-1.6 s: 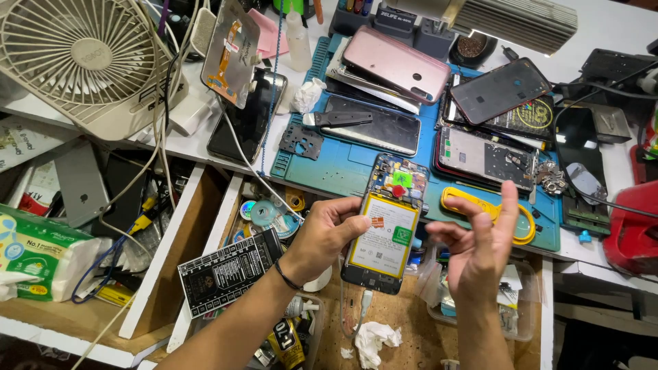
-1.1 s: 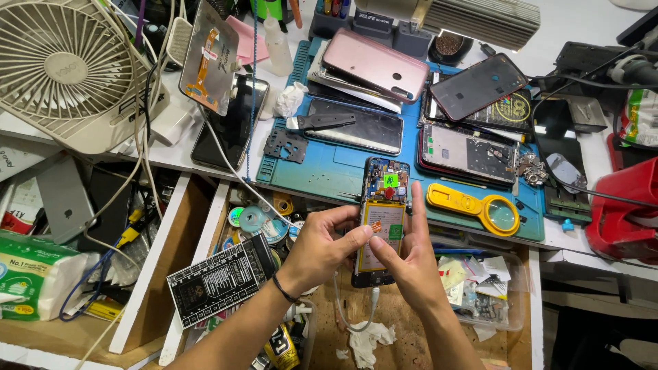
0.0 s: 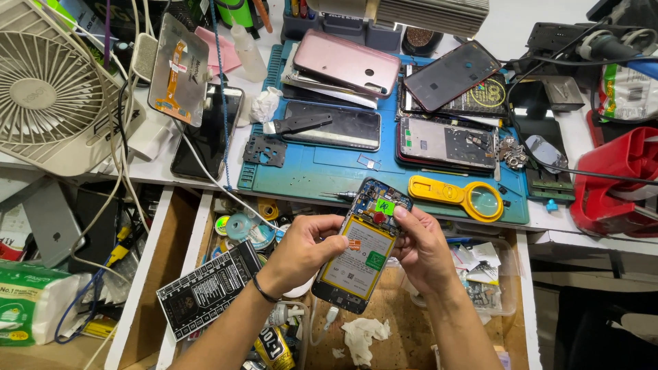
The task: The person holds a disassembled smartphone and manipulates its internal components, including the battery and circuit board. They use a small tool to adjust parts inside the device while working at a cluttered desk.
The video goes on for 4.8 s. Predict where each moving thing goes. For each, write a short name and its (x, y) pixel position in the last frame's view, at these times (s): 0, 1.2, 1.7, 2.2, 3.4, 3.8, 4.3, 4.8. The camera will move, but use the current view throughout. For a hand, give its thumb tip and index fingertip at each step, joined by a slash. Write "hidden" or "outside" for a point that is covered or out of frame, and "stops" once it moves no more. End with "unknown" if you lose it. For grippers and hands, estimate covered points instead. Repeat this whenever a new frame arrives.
opened smartphone with yellow-edged battery: (363, 246) (355, 236) (429, 203) (435, 214) (376, 255) (384, 255) (382, 252) (416, 240)
white charging cable: (275, 228) (275, 228) (300, 228) (297, 231) (297, 237) stops
left hand: (355, 241)/(365, 237) (361, 234)/(364, 221) (386, 264)/(386, 280) (391, 287)/(384, 317) (392, 339)/(361, 337) (400, 292)/(370, 300) (417, 314)/(391, 316) (394, 303)/(390, 303)
right hand: (399, 214)/(389, 218) (361, 249)/(352, 225) (432, 224)/(420, 182) (434, 224)/(417, 188) (387, 262)/(346, 245) (401, 253)/(372, 255) (396, 255)/(360, 247) (450, 239)/(396, 215)

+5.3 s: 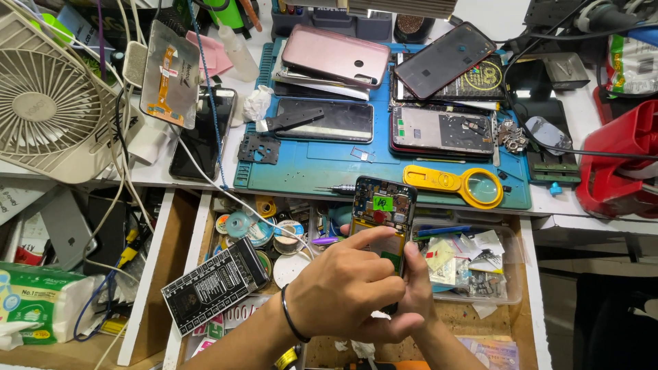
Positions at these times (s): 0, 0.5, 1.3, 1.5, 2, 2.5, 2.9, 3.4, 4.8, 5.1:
opened smartphone with yellow-edged battery: (379, 241) (374, 231) (376, 243) (376, 243) (376, 224) (369, 247) (368, 248) (368, 251) stops
left hand: (417, 318)/(382, 301) (426, 316)/(384, 287) (411, 328)/(374, 299) (406, 318)/(368, 296) (388, 282)/(361, 276) (375, 241)/(358, 183) (385, 241)/(363, 192) (383, 234)/(361, 214) (380, 238)/(337, 199) (379, 236)/(355, 205)
right hand: (415, 248)/(385, 245) (408, 246)/(374, 245) (400, 245)/(357, 256) (399, 246)/(367, 258) (402, 245)/(360, 269) (401, 241)/(379, 219) (396, 237)/(391, 218) (392, 240)/(381, 229) (387, 240)/(373, 231) (388, 240)/(377, 240)

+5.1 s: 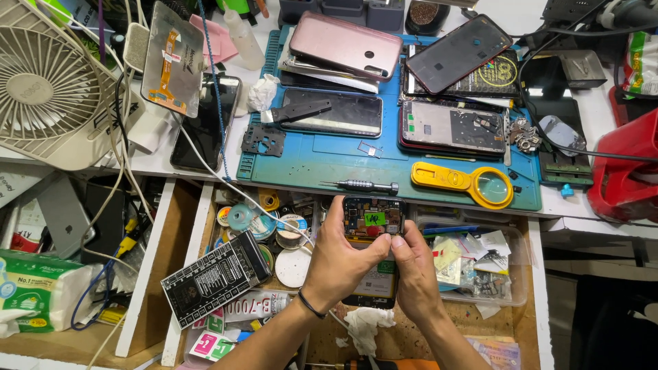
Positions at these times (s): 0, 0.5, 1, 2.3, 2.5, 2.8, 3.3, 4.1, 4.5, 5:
opened smartphone with yellow-edged battery: (371, 251) (372, 251) (378, 246) (375, 247) (375, 247) (374, 248) (422, 218) (433, 213) (429, 214) (362, 252)
left hand: (386, 233)/(361, 200) (387, 233)/(336, 172) (388, 237)/(390, 226) (384, 234)/(381, 231) (383, 234)/(377, 233) (389, 238)/(381, 225) (375, 246)/(368, 224) (399, 265)/(405, 248) (395, 265)/(401, 245) (373, 244)/(354, 196)
right hand: (395, 237)/(383, 237) (387, 242)/(380, 217) (385, 242)/(385, 207) (377, 243)/(377, 212) (376, 244)/(375, 212) (384, 242)/(381, 211) (433, 230)/(448, 195) (442, 229)/(471, 192) (439, 226)/(460, 191) (392, 248)/(374, 222)

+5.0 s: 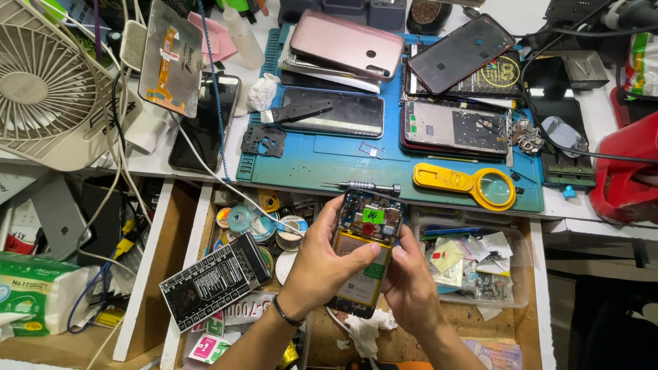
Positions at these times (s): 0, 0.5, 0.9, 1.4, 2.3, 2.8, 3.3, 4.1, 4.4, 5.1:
opened smartphone with yellow-edged battery: (365, 253) (361, 256) (362, 258) (362, 261) (363, 263) (405, 238) (412, 229) (429, 228) (425, 235) (406, 244)
left hand: (378, 246)/(357, 197) (376, 241)/(364, 215) (378, 241)/(347, 207) (377, 242)/(362, 227) (378, 246)/(366, 213) (381, 254)/(373, 202) (387, 265)/(389, 232) (319, 186)/(327, 161) (365, 196)/(375, 177) (393, 252)/(386, 224)
right hand: (395, 250)/(377, 223) (386, 255)/(375, 226) (385, 250)/(374, 230) (384, 249)/(373, 234) (385, 250)/(370, 237) (435, 223)/(425, 209) (415, 229)/(416, 199) (435, 227)/(429, 190) (429, 231)/(422, 194) (447, 213)/(422, 200)

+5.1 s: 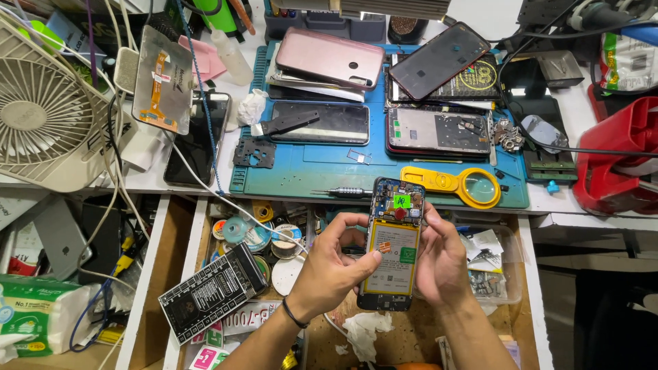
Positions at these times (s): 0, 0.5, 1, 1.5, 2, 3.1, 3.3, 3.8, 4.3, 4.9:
opened smartphone with yellow-edged battery: (392, 245) (388, 255) (386, 256) (386, 256) (371, 265) (380, 273) (379, 274) (380, 274) (380, 274) (387, 273)
left hand: (378, 253)/(372, 227) (373, 257)/(373, 232) (371, 256)/(371, 232) (369, 256)/(371, 230) (364, 241)/(350, 239) (366, 260)/(369, 244) (365, 261)/(371, 245) (366, 264)/(370, 247) (367, 265)/(373, 246) (309, 203)/(311, 191)
right hand: (429, 213)/(405, 202) (419, 231)/(395, 223) (414, 240)/(394, 220) (407, 237)/(389, 225) (389, 249)/(383, 234) (398, 237)/(382, 238) (398, 236)/(379, 237) (396, 237)/(379, 241) (397, 236)/(372, 233) (410, 230)/(378, 227)

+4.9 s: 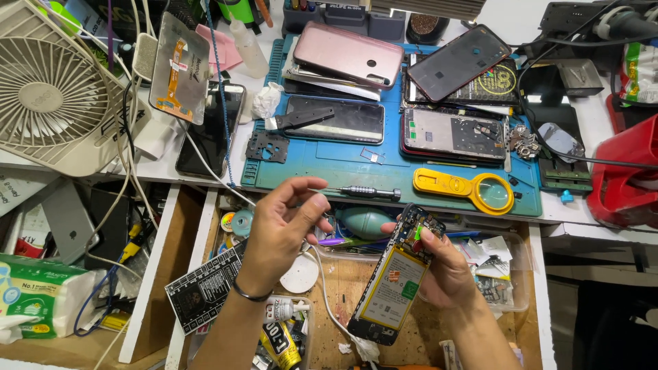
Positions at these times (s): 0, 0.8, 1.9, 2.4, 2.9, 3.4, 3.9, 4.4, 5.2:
opened smartphone with yellow-edged battery: (397, 274) (403, 268) (386, 236) (390, 242) (411, 248) (418, 249) (425, 241) (423, 239) (416, 238)
left hand: (325, 200)/(327, 188) (395, 272)/(395, 246) (377, 241)/(372, 221) (387, 251)/(380, 235) (362, 233)/(371, 209) (341, 215)/(349, 196) (332, 209)/(338, 190) (338, 213)/(344, 192) (362, 193)/(367, 193)
right hand: (423, 232)/(390, 227) (428, 228)/(395, 219) (386, 252)/(416, 194) (377, 281)/(398, 198) (422, 289)/(382, 230) (437, 287)/(404, 201) (440, 273)/(407, 210) (433, 273)/(395, 221) (403, 266)/(412, 191)

